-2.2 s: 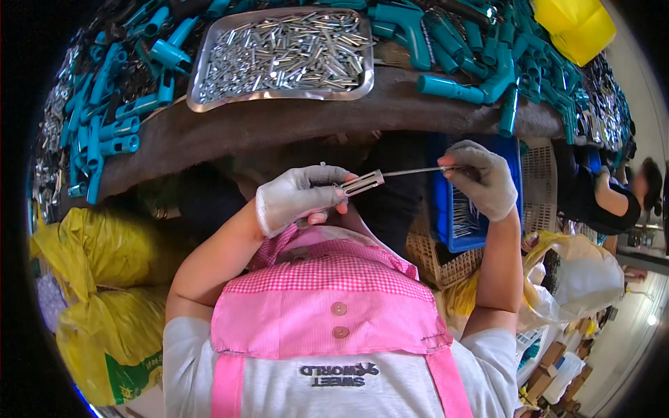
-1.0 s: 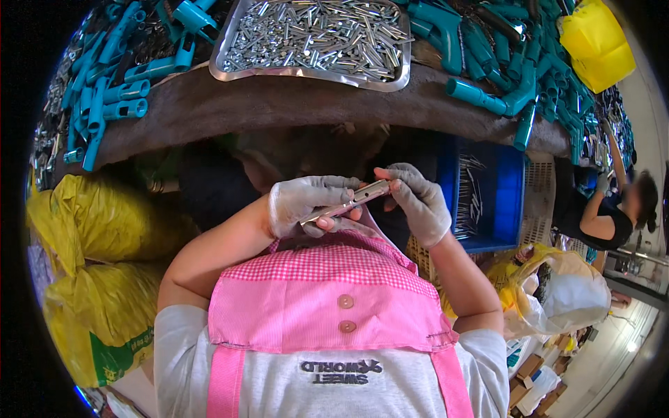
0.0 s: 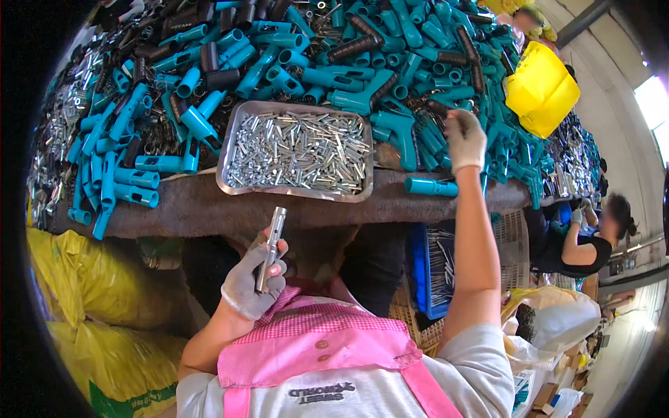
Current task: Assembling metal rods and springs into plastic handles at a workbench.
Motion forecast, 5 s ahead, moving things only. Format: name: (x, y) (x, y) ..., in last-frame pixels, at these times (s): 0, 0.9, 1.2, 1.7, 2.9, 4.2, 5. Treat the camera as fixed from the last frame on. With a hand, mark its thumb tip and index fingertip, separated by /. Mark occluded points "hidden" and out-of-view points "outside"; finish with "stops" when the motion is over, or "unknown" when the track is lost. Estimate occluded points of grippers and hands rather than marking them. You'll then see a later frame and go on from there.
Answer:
slotted metal tube: (271, 249) (262, 243) (284, 246) (332, 268) (299, 295) (303, 251) (308, 245)
slotted teal plastic sleeve: (432, 187) (432, 187) (432, 187) (432, 187) (342, 274) (299, 256) (304, 253)
small coil spring: hidden (336, 58) (330, 194) (356, 245) hidden hidden hidden
small silver screw: hidden hidden hidden hidden hidden (339, 169) (309, 254)
left hand: (268, 249)/(277, 235) (257, 240)/(263, 225) (276, 243)/(291, 230) (329, 270)/(330, 257) (308, 273)/(325, 276) (284, 256)/(299, 257) (291, 255)/(304, 263)
right hand: (448, 119)/(450, 114) (353, 49)/(362, 35) (341, 187)/(335, 176) (357, 255)/(349, 237) (350, 250)/(346, 260) (342, 173)/(343, 162) (321, 256)/(317, 251)

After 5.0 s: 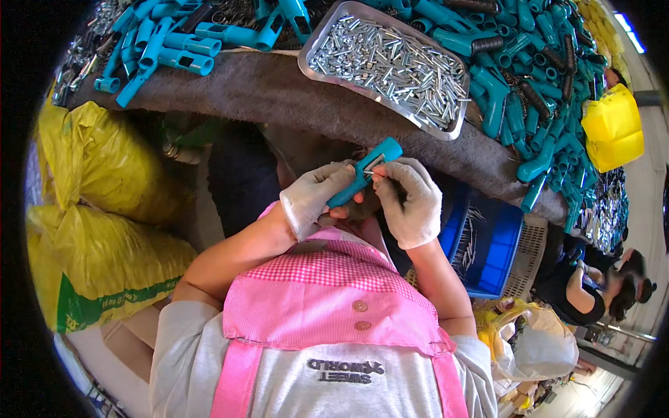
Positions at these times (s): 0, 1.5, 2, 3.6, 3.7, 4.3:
slotted metal tube: (372, 164) (363, 180) hidden (297, 195) (298, 192) (292, 207)
slotted teal plastic sleeve: (363, 172) (354, 186) (313, 139) (300, 113) (296, 114) (317, 115)
small silver screw: (371, 173) (360, 190) hidden hidden hidden hidden
small silver nut: hidden hidden hidden (354, 62) (355, 60) (356, 124)
left hand: (350, 168)/(359, 183) (338, 190)/(356, 187) (305, 156)/(310, 152) (300, 116)/(313, 118) (295, 114)/(309, 117) (305, 108)/(350, 99)
right hand: (384, 181)/(383, 174) (364, 190)/(358, 177) (343, 138)/(345, 126) (360, 63)/(363, 56) (359, 64)/(362, 58) (358, 130)/(357, 121)

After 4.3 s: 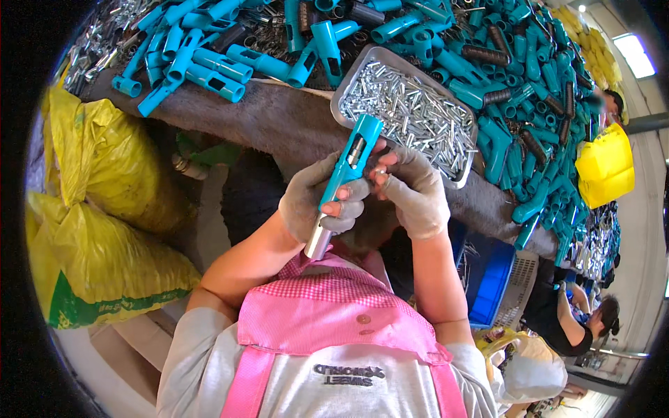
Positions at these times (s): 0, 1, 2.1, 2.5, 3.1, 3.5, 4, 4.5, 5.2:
slotted metal tube: (318, 242) (336, 255) (264, 190) hidden hidden hidden hidden hidden (359, 261)
slotted teal plastic sleeve: (351, 162) (371, 191) (236, 118) (301, 144) (372, 193) (376, 213) (374, 214) (366, 213) (381, 227)
teal pistol-grip handle: (494, 144) (494, 144) (494, 144) (494, 144) (494, 144) (494, 144) (532, 153) (541, 173) (541, 173)
black grip sleeve: hidden hidden (355, 9) (398, 45) (419, 199) (404, 212) (397, 209) (386, 202) (404, 214)
small silver nut: (382, 171) (380, 196) hidden hidden hidden hidden hidden hidden hidden
left hand: (337, 152)/(378, 147) (351, 173)/(383, 195) (223, 117)/(257, 111) (299, 164)/(297, 155) (378, 212)/(375, 179) (382, 226)/(394, 191) (393, 229)/(384, 217) (384, 227)/(380, 215) (403, 236)/(394, 228)
right hand: (383, 177)/(383, 168) (384, 207)/(369, 191) (340, 72)/(348, 39) (409, 53)/(414, 27) (418, 214)/(429, 179) (460, 186)/(460, 168) (484, 149)/(491, 137) (467, 147)/(474, 131) (454, 144)/(469, 122)

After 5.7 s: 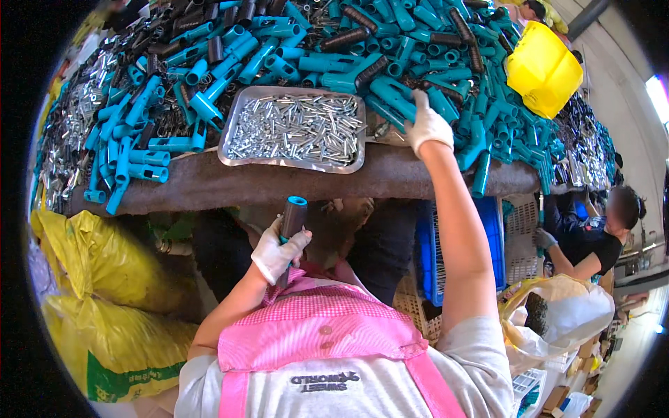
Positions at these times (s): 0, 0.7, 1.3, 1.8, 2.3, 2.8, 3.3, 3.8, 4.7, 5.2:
slotted metal tube: (281, 279) hidden hidden hidden hidden hidden hidden hidden (201, 136) (282, 182)
slotted teal plastic sleeve: (286, 237) (302, 227) (290, 237) (281, 277) (289, 297) hidden hidden hidden (225, 165) (275, 219)
teal pistol-grip handle: (442, 104) (442, 104) (444, 120) (338, 254) (333, 281) (350, 247) (333, 243) (307, 213) (282, 247) (250, 260)
black grip sleeve: (294, 217) (318, 216) (303, 224) (297, 269) (304, 294) (299, 267) (291, 252) (271, 231) (260, 209) (263, 244)
left hand: (310, 234)/(302, 230) (322, 235)/(316, 209) (310, 239)/(303, 220) (297, 289)/(298, 267) (300, 311)/(311, 297) (289, 277)/(287, 249) (288, 263)/(283, 240) (280, 253)/(274, 228) (237, 152)/(242, 149) (274, 201)/(290, 190)
right hand: (406, 124)/(414, 97) (352, 209)/(348, 201) (437, 127)/(449, 118) (358, 267)/(350, 245) (348, 280)/(342, 272) (346, 185)/(335, 171) (333, 229)/(315, 199) (358, 218)/(326, 196) (305, 249)/(278, 233) (392, 132)/(386, 121)

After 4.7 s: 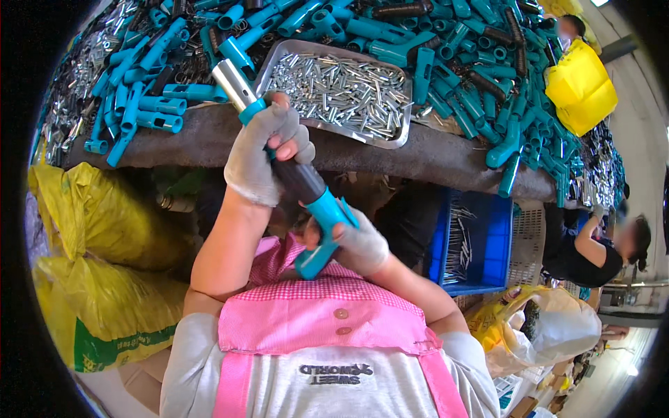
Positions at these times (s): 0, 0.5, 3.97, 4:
slotted metal tube: (234, 84) (318, 148) (334, 202) (334, 199)
slotted teal plastic sleeve: (259, 120) (305, 189) (302, 216) (300, 215)
teal pistol-grip handle: (329, 228) (278, 234) (203, 248) (204, 246)
black grip sleeve: (299, 178) (290, 216) hidden hidden
left hand: (278, 107)/(282, 105) (308, 169)/(324, 158) (313, 224)/(312, 202) (313, 219)/(308, 198)
right hand: (343, 228)/(304, 204) (429, 114)/(424, 102) (347, 201)/(345, 184) (344, 195)/(344, 179)

